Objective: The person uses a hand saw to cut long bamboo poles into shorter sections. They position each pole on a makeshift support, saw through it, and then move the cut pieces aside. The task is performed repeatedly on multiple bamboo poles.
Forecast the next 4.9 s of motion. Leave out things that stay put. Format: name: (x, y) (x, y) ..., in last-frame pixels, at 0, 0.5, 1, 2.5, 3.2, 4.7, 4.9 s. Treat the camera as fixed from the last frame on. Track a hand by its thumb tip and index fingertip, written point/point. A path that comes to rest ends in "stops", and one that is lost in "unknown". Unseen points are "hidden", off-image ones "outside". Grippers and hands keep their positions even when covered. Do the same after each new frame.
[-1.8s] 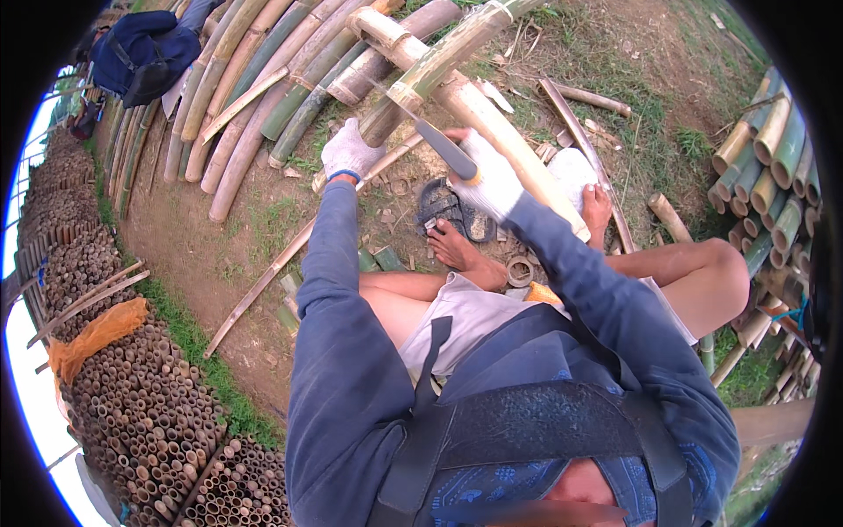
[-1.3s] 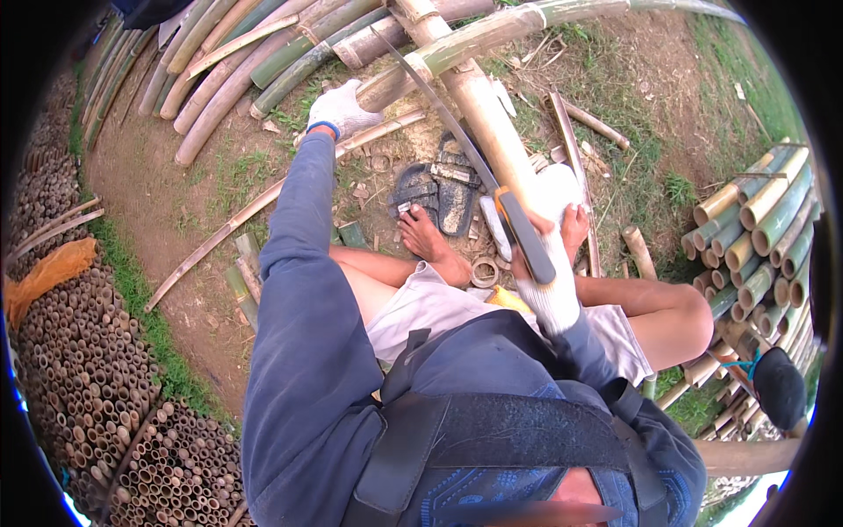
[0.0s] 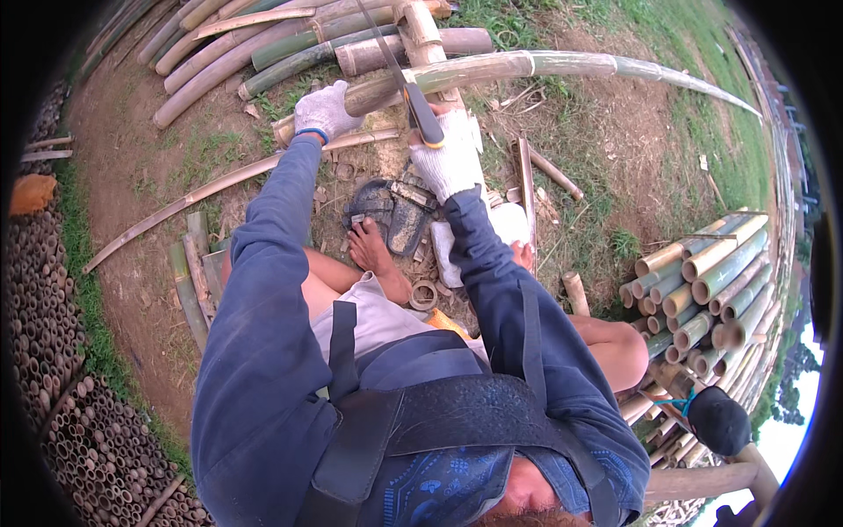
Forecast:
hand saw with black and yellow handle: (406, 82) (431, 149) (455, 214) (418, 116) (447, 221) (403, 82) (445, 188)
right hand: (416, 138)/(428, 109) (448, 212)/(457, 182) (472, 289)/(483, 255) (436, 182)/(443, 152) (465, 297)/(473, 265) (420, 147)/(431, 117) (466, 265)/(473, 232)

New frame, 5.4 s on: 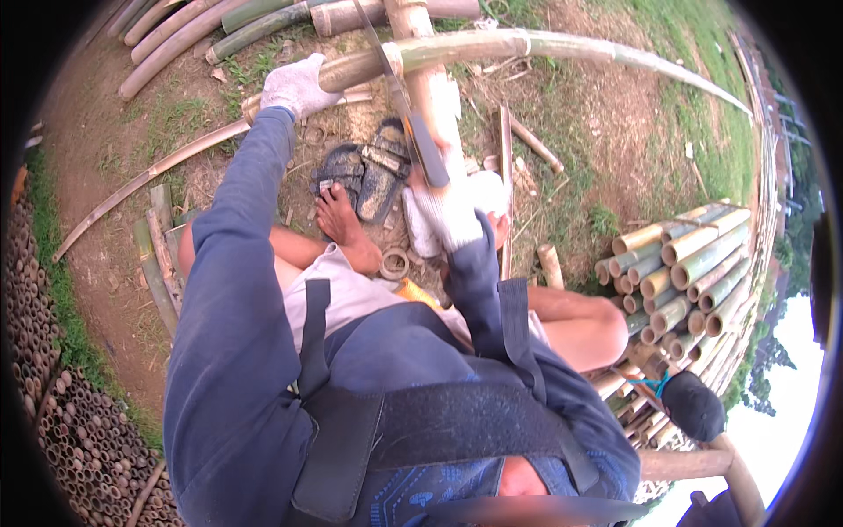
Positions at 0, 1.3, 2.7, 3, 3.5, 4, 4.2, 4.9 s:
hand saw with black and yellow handle: (406, 108) (435, 197) (401, 92) (428, 177) (401, 101) (394, 78) (438, 202) (436, 205)
right hand: (417, 177)/(428, 139) (454, 276)/(465, 240) (410, 138)/(418, 111) (446, 250)/(452, 212) (414, 170)/(424, 137) (400, 129)/(412, 101) (453, 272)/(462, 236) (448, 271)/(450, 237)

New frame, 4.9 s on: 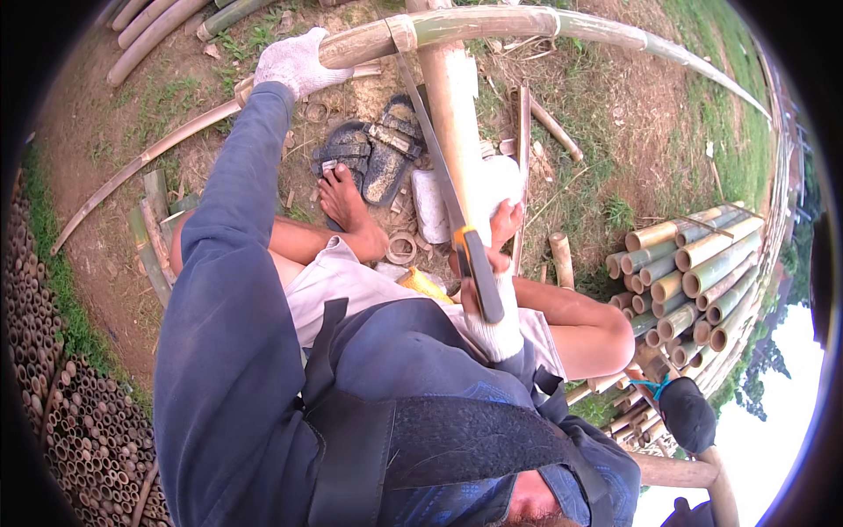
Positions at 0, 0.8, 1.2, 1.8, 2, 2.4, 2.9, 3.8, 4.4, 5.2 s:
hand saw with black and yellow handle: (449, 198) (404, 55) (446, 194) (445, 203) (403, 60) (446, 203) (427, 163) (406, 98) (403, 90) (424, 172)
right hand: (459, 269)/(463, 234) (411, 112)/(424, 84) (457, 263)/(469, 230) (456, 280)/(466, 240) (417, 125)/(427, 91) (461, 276)/(471, 238) (436, 233)/(448, 198) (419, 178)/(431, 142) (403, 171)/(425, 132) (426, 258)/(445, 218)

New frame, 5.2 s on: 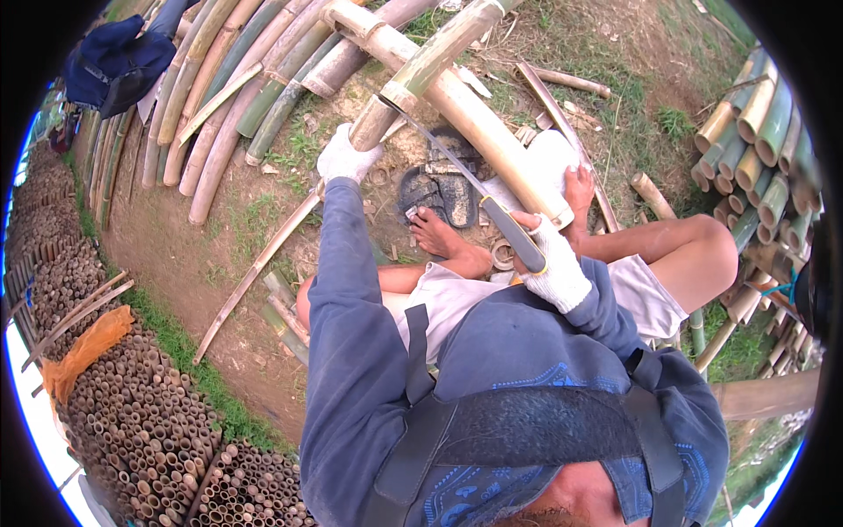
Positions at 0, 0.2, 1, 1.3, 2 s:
hand saw with black and yellow handle: (472, 182) (428, 140) (468, 199) stops
long green bamboo pole: (485, 11) (488, 12) outside stops
short tan bamboo section: (358, 142) (360, 143) (452, 149) (608, 131) (703, 297)
left hand: (381, 146)/(355, 130) (383, 149)/(358, 133) (452, 122)/(426, 114) (501, 72)/(498, 57) (350, 62)/(340, 46)
right hand: (508, 250)/(507, 209) (467, 198)/(457, 159) (467, 201)/(469, 151) (637, 135)/(574, 113) (709, 306)/(700, 290)

